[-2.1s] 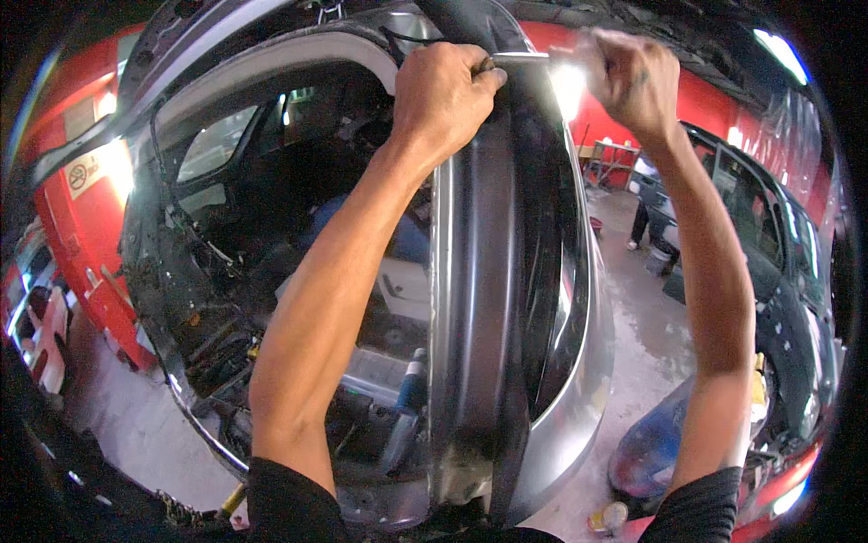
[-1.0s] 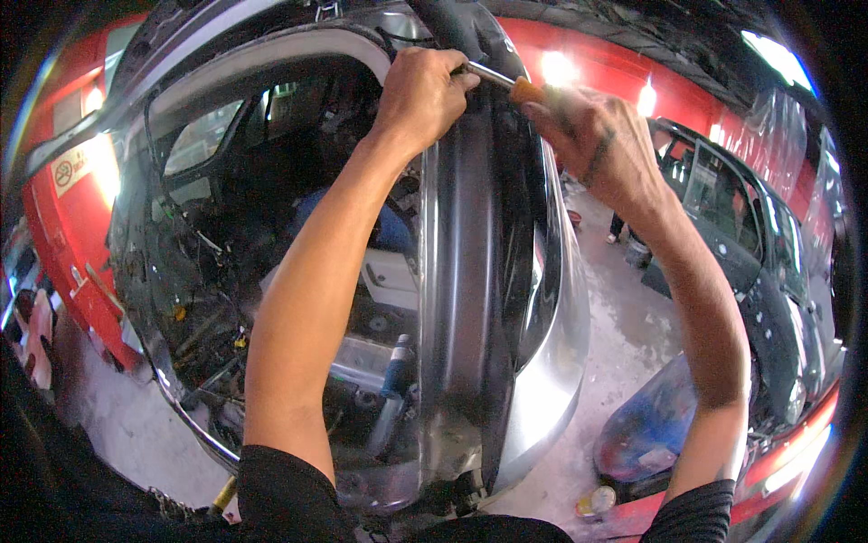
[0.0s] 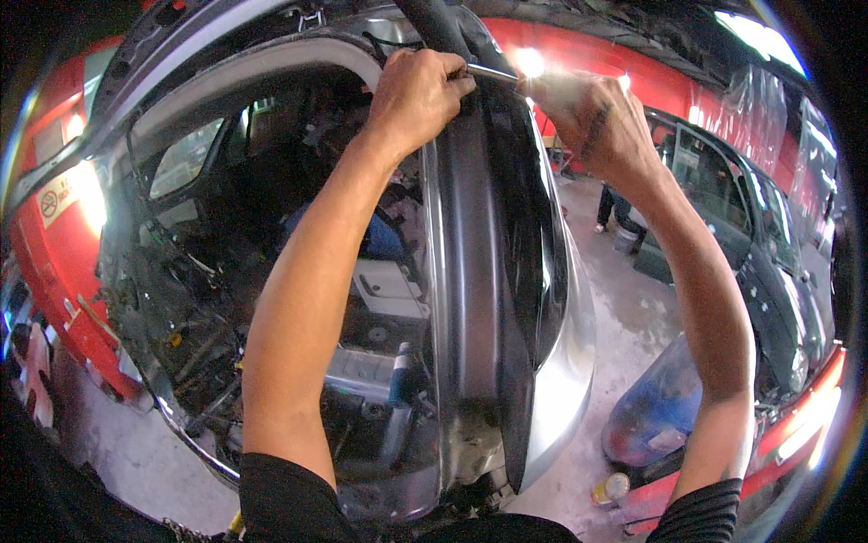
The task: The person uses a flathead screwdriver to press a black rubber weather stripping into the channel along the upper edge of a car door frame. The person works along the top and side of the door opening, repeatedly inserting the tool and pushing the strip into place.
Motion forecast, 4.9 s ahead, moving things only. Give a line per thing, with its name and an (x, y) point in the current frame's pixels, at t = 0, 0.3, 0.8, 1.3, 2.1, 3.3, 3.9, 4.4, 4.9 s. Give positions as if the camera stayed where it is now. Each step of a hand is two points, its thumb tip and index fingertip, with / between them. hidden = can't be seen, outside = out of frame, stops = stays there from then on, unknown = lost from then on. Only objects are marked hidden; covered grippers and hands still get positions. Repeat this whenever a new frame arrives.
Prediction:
metal hand tool with orange handle: (522, 83) (511, 58) (497, 30) (521, 78) (513, 50) (510, 86) (514, 71) (494, 36) (517, 71)
left hand: (475, 82)/(460, 79) (462, 75)/(450, 77) (457, 71)/(447, 73) (475, 80)/(463, 78) (475, 71)/(459, 78) (466, 84)/(453, 79) (468, 74)/(456, 71) (465, 71)/(443, 78) (463, 78)/(452, 71)
right hand: (530, 91)/(530, 91) (517, 49)/(525, 55) (510, 7)/outside (541, 103)/(530, 79) (540, 34)/(537, 29) (533, 113)/(549, 97) (542, 96)/(537, 57) (512, 24)/(497, 12) (547, 88)/(533, 61)

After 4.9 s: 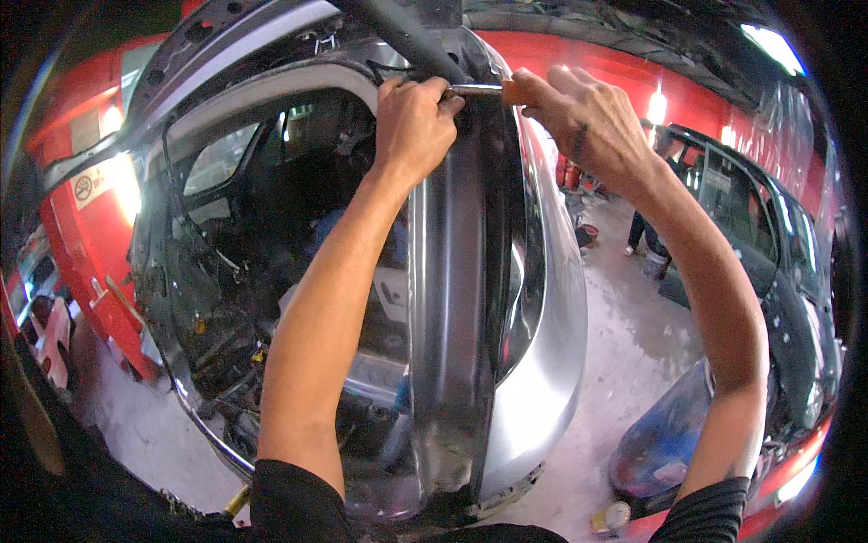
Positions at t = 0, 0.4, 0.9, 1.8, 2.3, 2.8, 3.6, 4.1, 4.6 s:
metal hand tool with orange handle: (506, 92) (502, 105) (505, 96) (508, 90) (494, 102) (506, 87) (507, 88) (507, 92) (484, 52)
right hand: (533, 108)/(519, 82) (522, 126)/(518, 110) (526, 118)/(516, 84) (532, 104)/(525, 84) (518, 119)/(514, 104) (525, 109)/(524, 80) (534, 104)/(524, 81) (536, 112)/(525, 89) (493, 48)/(486, 27)

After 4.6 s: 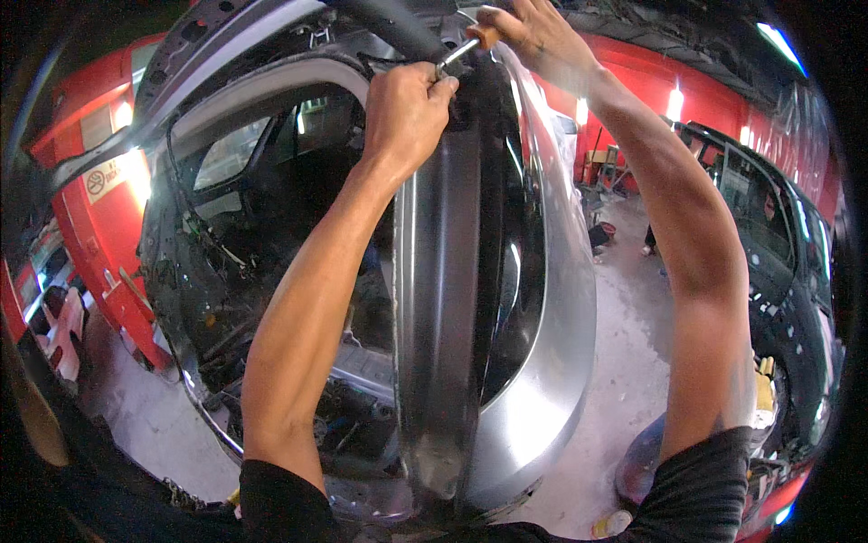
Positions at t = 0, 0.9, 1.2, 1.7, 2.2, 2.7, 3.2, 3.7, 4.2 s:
metal hand tool with orange handle: (479, 39) (488, 104) (501, 80) (477, 42) (500, 83) (490, 106) (491, 101) (458, 120) (450, 128)
left hand: (455, 84)/(445, 90) (448, 100)/(443, 92) (453, 87)/(445, 88) (449, 86)/(441, 90) (451, 90)/(443, 85) (446, 92)/(444, 84) (451, 91)/(449, 83) (441, 87)/(445, 87) (455, 92)/(448, 86)
right hand: (488, 35)/(480, 12) (532, 127)/(511, 96) (545, 100)/(516, 67) (501, 41)/(474, 7) (542, 104)/(521, 73) (534, 133)/(518, 105) (528, 132)/(516, 103) (471, 169)/(482, 145) (444, 187)/(455, 172)

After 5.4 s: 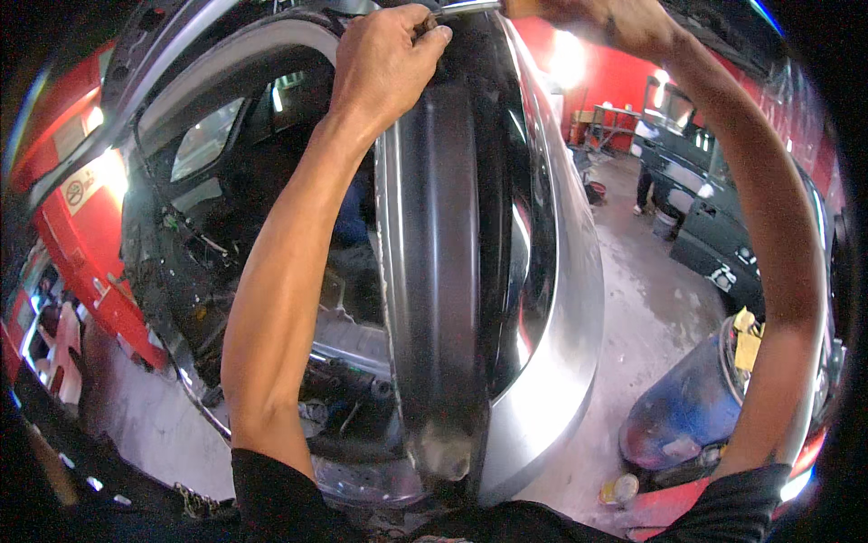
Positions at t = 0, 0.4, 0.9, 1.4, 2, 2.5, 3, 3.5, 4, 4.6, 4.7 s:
metal hand tool with orange handle: (505, 5) outside (495, 37) (491, 35) outside (483, 6) (488, 36) (481, 45) (475, 48) (450, 57) (468, 48)
left hand: (441, 35)/(425, 43) (431, 32)/(416, 38) (439, 45)/(425, 34) (434, 38)/(432, 29) (441, 29)/(435, 27) (427, 36)/(422, 28) (434, 41)/(435, 31) (432, 39)/(435, 29) (421, 39)/(427, 30) (427, 32)/(434, 26) (436, 32)/(438, 27)
right hand: (540, 11)/outside outside (543, 66)/(529, 31) (551, 70)/(533, 27) outside (539, 11)/outside (550, 62)/(533, 29) (543, 86)/(524, 34) (544, 84)/(526, 52) (485, 107)/(460, 69) (513, 94)/(483, 57)

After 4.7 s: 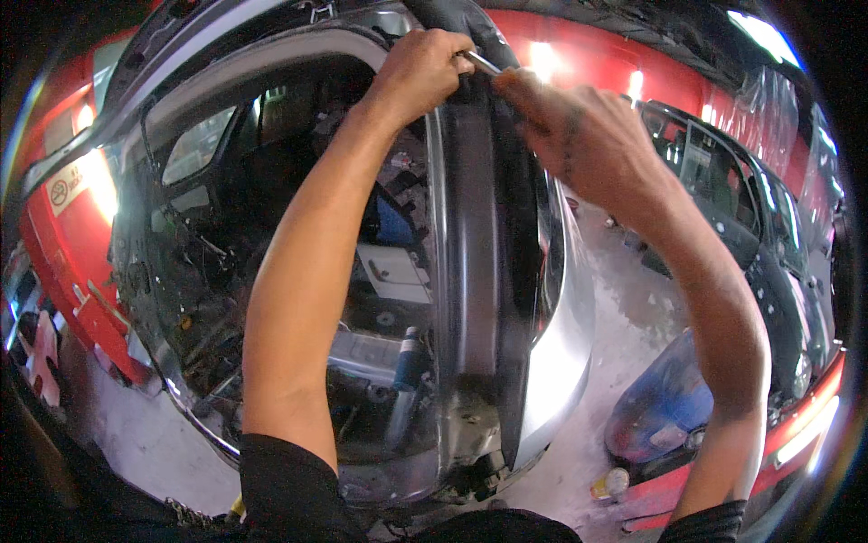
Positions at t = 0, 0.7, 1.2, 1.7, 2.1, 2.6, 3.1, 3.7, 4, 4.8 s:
metal hand tool with orange handle: (500, 77) (482, 79) (484, 88) (504, 80) (520, 40) (515, 42) (514, 77) (481, 81) (521, 68) (514, 40)
left hand: (470, 60)/(470, 56) (462, 56)/(470, 50) (463, 63)/(470, 56) (471, 59)/(469, 59) (473, 60)/(463, 60) (461, 55)/(460, 52) (469, 66)/(465, 58) (459, 63)/(462, 62) (478, 67)/(466, 64) (471, 60)/(456, 65)
right hand: (539, 117)/(517, 88) (505, 130)/(496, 101) (495, 129)/(495, 107) (535, 124)/(510, 86) (549, 46)/(526, 29) (554, 62)/(541, 25) (543, 119)/(548, 79) (507, 133)/(506, 96) (565, 108)/(528, 68) (536, 46)/(519, 16)

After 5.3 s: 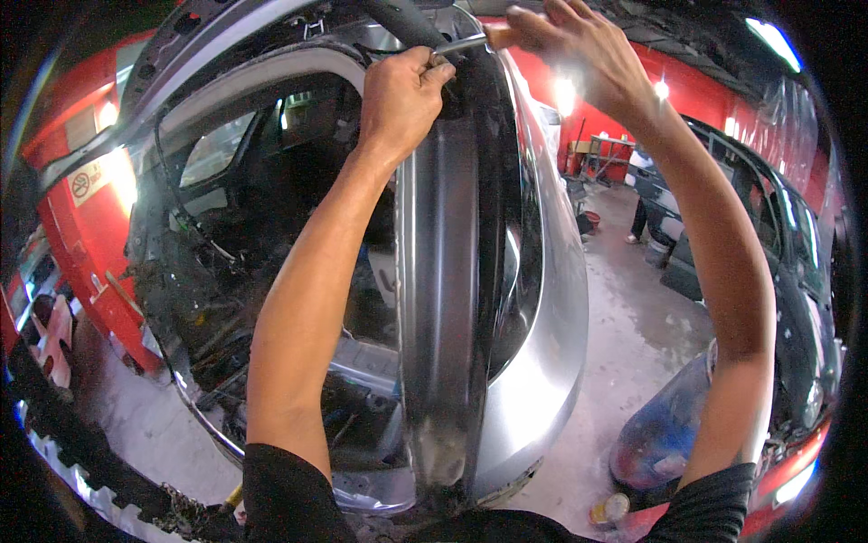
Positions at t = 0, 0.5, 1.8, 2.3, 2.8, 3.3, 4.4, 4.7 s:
metal hand tool with orange handle: (491, 39) (500, 83) (486, 31) (499, 76) (478, 105) (480, 105) (483, 36) (516, 63)
right hand: (527, 43)/(507, 7) (539, 114)/(530, 80) (517, 31)/(487, 10) (549, 104)/(515, 72) (508, 158)/(504, 112) (501, 161)/(489, 107) (496, 26)/(478, 5) (553, 89)/(553, 50)

